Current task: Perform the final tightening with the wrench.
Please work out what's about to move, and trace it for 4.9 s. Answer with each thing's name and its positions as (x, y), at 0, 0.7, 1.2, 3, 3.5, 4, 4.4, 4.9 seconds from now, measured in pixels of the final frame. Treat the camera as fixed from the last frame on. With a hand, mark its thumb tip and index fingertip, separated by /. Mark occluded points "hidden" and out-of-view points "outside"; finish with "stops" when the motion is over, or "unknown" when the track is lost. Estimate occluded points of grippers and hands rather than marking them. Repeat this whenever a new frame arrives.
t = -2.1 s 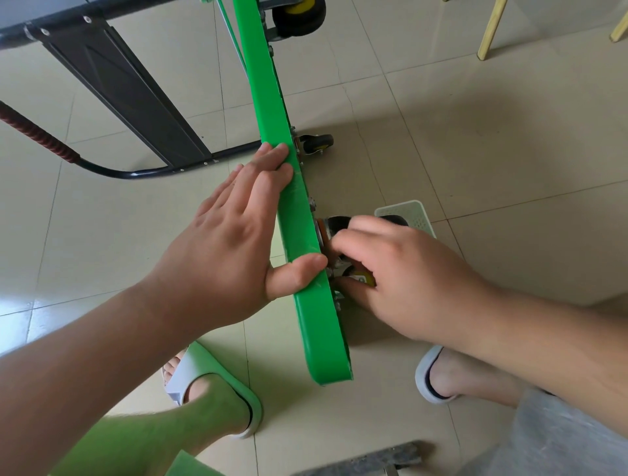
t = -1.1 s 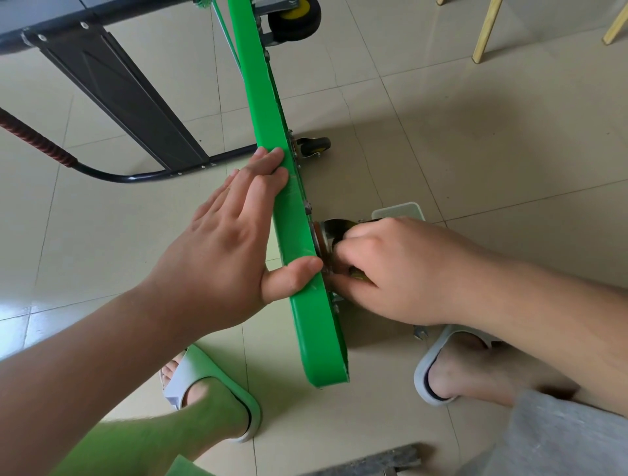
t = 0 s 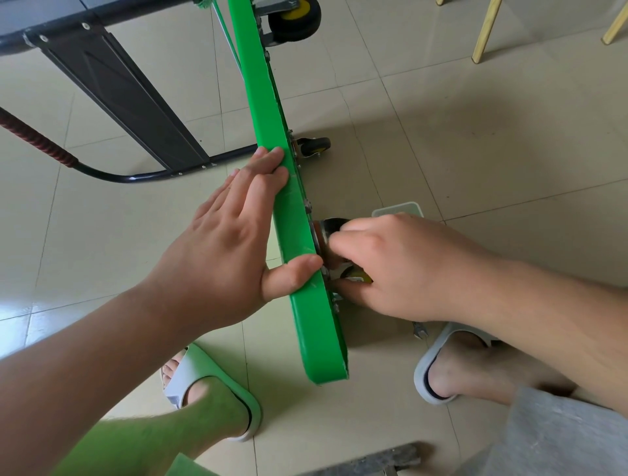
silver open-end wrench: (419, 329) (419, 329) (419, 329) (419, 329) (407, 324) (383, 316) (357, 333) (373, 340)
right hand: (326, 277)/(336, 264) (326, 278)/(330, 257) (323, 279)/(356, 278) (404, 309)/(407, 306) unknown

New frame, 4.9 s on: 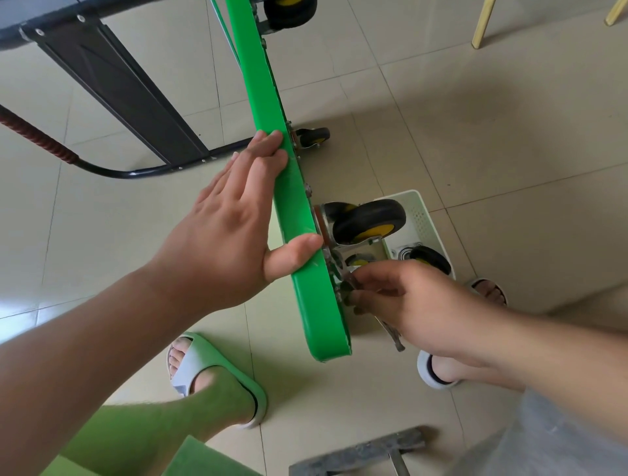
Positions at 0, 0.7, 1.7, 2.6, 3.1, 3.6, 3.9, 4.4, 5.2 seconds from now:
silver open-end wrench: (373, 310) (361, 319) (357, 332) (387, 345) (363, 342) (398, 314) (382, 336) (365, 344) (392, 348)
right hand: (345, 290)/(336, 288) (338, 289)/(324, 286) (328, 288)/(327, 306) (366, 318)/(362, 329) (336, 299)/(326, 315) (347, 279)/(369, 306) (361, 310)/(353, 315) (335, 299)/(322, 307) (365, 327)/(358, 322)

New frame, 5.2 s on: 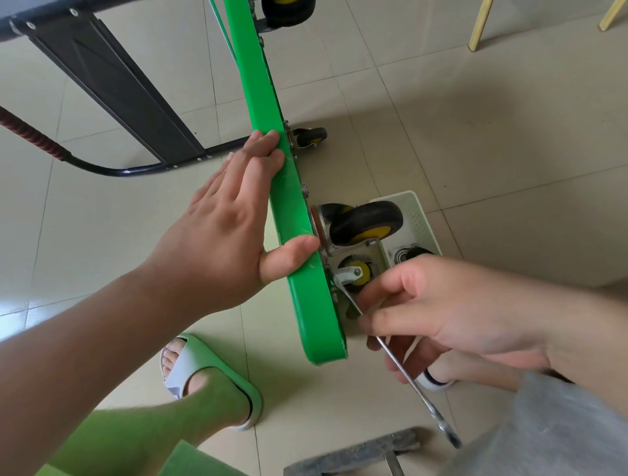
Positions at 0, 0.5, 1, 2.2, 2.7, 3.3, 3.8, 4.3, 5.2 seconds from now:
silver open-end wrench: (391, 353) (366, 351) (380, 322) (372, 334) (357, 338) (371, 344) (384, 339) (364, 342) (356, 343)
right hand: (362, 330)/(355, 325) (335, 304)/(320, 308) (339, 284)/(352, 307) (334, 286)/(342, 311) (334, 302)/(323, 298) (343, 292)/(355, 319) (346, 300)/(345, 314) (337, 304)/(332, 307) (324, 276)/(337, 319)

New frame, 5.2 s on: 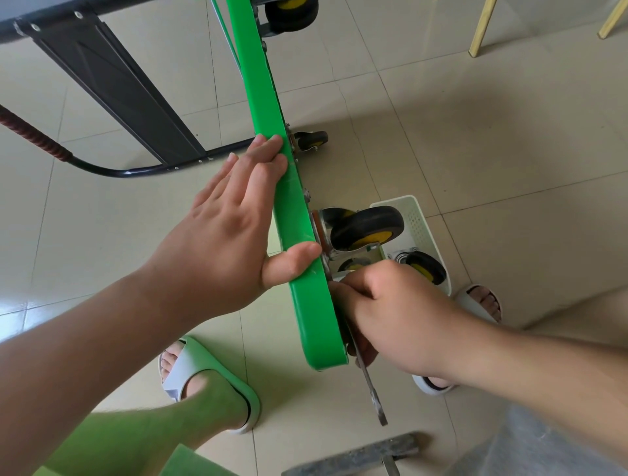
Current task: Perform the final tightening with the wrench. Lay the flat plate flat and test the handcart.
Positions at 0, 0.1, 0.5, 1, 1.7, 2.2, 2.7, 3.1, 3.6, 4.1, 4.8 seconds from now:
green platform handcart with black handle: (284, 174) (283, 174) (282, 174) (283, 172) (285, 178) (283, 192) (287, 190) (297, 180) (297, 165) stops
silver open-end wrench: (356, 348) (358, 351) (360, 358) (384, 346) (425, 322) (420, 320) (419, 322) (411, 303) (411, 303) (411, 303) hidden
left hand: (322, 237)/(277, 162) (321, 237)/(276, 162) (322, 237)/(276, 165) (322, 237)/(276, 164) (320, 237)/(276, 166) (321, 232)/(275, 166) (322, 237)/(273, 167) (321, 240)/(279, 159) (292, 216)/(240, 136) (159, 119)/(117, 87) outside
right hand: (325, 281)/(337, 324) (323, 279)/(342, 326) (320, 282)/(336, 320) (359, 333)/(364, 335) (414, 303)/(418, 305) (414, 303)/(420, 300) (411, 302)/(415, 295) (411, 269)/(414, 276) (349, 127)/(363, 133) (191, 48)/(200, 23) (40, 19)/(63, 8)

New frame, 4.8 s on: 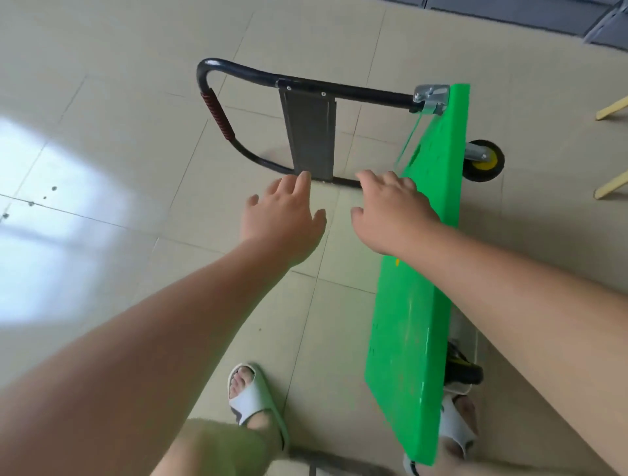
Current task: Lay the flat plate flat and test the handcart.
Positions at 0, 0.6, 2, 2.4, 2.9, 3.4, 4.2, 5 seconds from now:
green platform handcart with black handle: (420, 270) (420, 270) (443, 229) (432, 246) (437, 249) (364, 235) (327, 253) (344, 247)
left hand: (322, 205)/(303, 170) outside (199, 46)/(204, 36) (217, 78)/(218, 81) (217, 40)/(207, 36) outside outside outside
right hand: (358, 206)/(364, 184) (55, 33)/(143, 12) (231, 51)/(240, 36) (243, 83)/(244, 83) (253, 56)/(251, 53) outside outside outside

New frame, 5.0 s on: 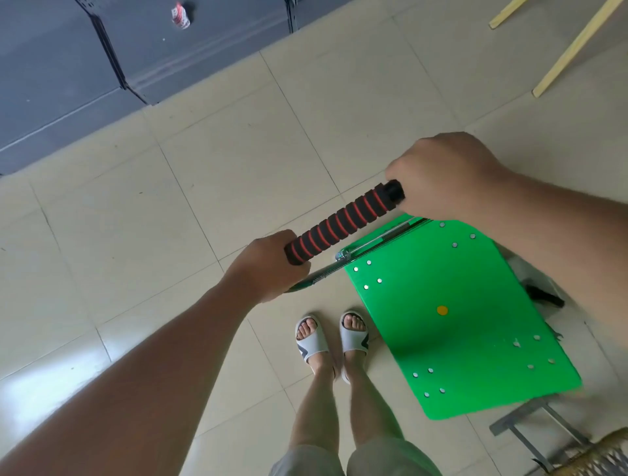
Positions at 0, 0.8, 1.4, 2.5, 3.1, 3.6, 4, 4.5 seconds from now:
green platform handcart with black handle: (443, 310) (498, 282) (546, 285) (575, 268) (615, 315) outside (590, 290) (518, 205)
left hand: (303, 259)/(297, 259) (430, 202)/(425, 203) (432, 196)/(438, 199) (473, 174)/(484, 156) (537, 250)/(537, 225) (554, 287)/(559, 269) (490, 198)/(497, 181) (433, 94)/(441, 80)
right hand: (406, 196)/(417, 189) (537, 145)/(549, 138) (552, 152)/(565, 106) (514, 152)/(523, 147) (581, 224)/(572, 214) (604, 276)/(604, 261) (533, 173)/(536, 165) (466, 70)/(474, 70)

